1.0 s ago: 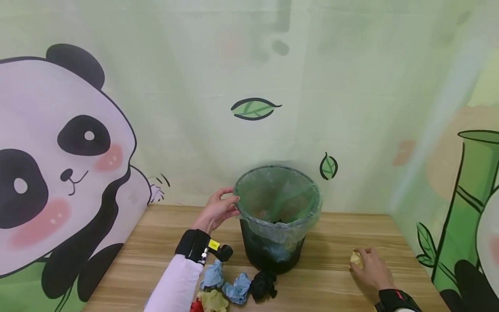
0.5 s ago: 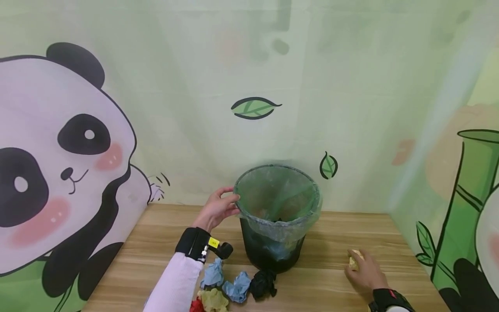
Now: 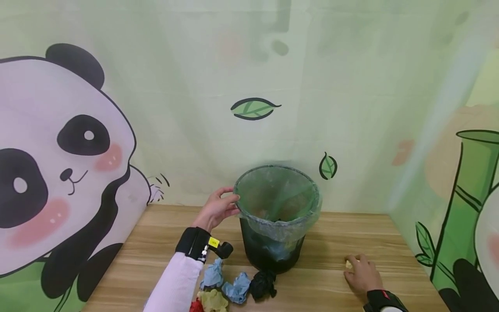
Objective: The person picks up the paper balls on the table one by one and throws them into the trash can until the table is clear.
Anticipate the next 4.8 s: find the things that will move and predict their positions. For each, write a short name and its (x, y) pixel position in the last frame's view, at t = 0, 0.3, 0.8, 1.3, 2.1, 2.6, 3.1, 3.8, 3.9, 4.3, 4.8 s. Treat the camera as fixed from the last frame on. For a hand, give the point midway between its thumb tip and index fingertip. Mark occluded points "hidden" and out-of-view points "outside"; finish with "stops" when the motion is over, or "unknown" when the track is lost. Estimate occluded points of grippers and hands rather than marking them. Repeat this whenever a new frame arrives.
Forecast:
yellow paper ball: (349, 265) (348, 266) (349, 255) (349, 238) (345, 207) (337, 185) (327, 174) (308, 175) (305, 176) (294, 184) (289, 208)
right hand: (335, 257) (337, 258) (337, 247) (338, 231) (335, 202) (327, 183) (317, 174) (298, 175) (295, 175) (283, 183) (277, 190)

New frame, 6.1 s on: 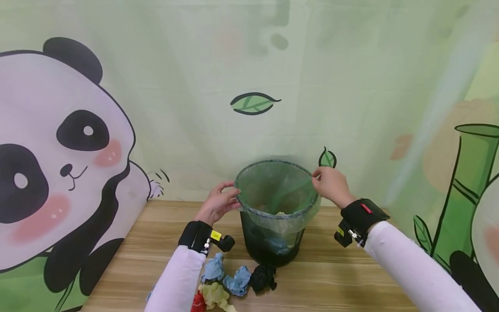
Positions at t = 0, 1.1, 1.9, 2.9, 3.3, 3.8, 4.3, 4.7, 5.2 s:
red paper ball: (198, 302) (198, 302) (198, 302) (198, 302) (198, 302) (198, 302) (199, 301) (198, 300) (199, 287)
left hand: (237, 184) (236, 185) (233, 186) (231, 224) (224, 251) (211, 273) (207, 286) (204, 289) (203, 275)
right hand: (305, 176) (308, 188) stops

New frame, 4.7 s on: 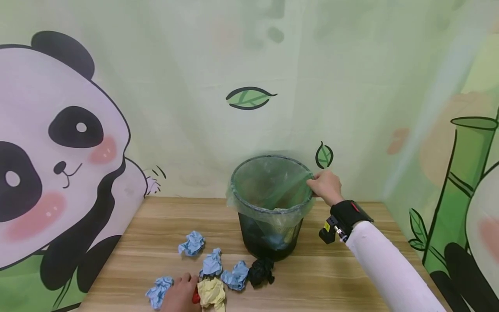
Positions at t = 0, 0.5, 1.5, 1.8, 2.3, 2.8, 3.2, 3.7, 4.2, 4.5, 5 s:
red paper ball: (196, 296) (196, 283) (209, 246) (210, 229) (213, 209) (226, 185) (240, 176) (257, 174) (266, 176) (267, 176) hidden
left hand: (202, 284) (201, 271) (210, 239) (213, 223) (217, 206) (229, 184) (242, 175) (257, 173) (263, 176) (267, 177) (271, 177)

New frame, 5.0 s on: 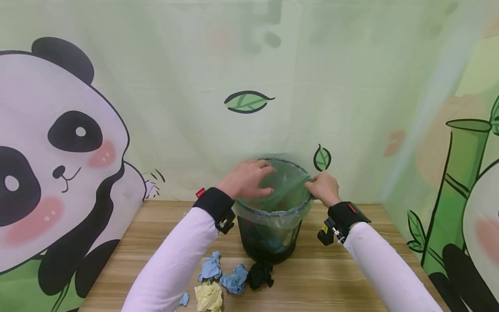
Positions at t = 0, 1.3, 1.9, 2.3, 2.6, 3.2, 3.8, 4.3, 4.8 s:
black paper ball: (260, 276) (260, 276) (260, 276) (260, 276) (260, 276) (266, 279) (267, 282) (268, 282) (271, 284)
left hand: (270, 179) (277, 218) (280, 247) (274, 256) (274, 262) (270, 268) (270, 270) (269, 272) (268, 276)

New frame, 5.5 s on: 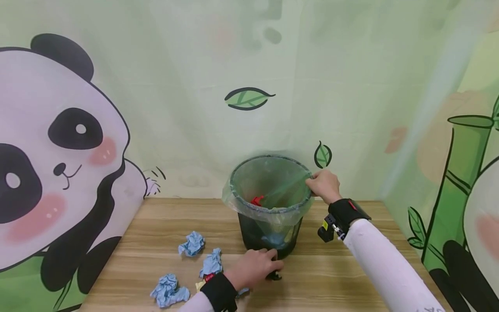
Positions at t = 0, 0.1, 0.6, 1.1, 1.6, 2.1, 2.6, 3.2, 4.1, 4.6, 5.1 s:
black paper ball: (273, 274) (272, 272) (271, 259) (265, 245) (266, 220) (267, 191) (266, 181) (267, 178) (265, 203) stops
left hand: (273, 266) (272, 264) (269, 253) (264, 240) (268, 216) (269, 192) (267, 185) (270, 179) (267, 178) (259, 190) (255, 206)

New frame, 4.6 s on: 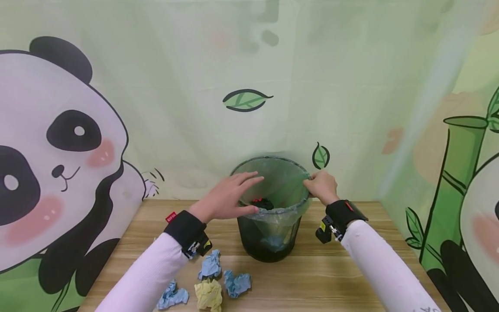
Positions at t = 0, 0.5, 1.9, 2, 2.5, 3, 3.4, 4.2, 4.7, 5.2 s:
yellow paper ball: (209, 295) (209, 295) (209, 295) (209, 295) (215, 299) (218, 301) (217, 297) (217, 280) (215, 261) (222, 237)
left hand: (257, 191) (253, 206) (227, 265) (226, 270) (224, 288) (226, 290) (224, 288) (221, 271) (220, 254) (227, 232)

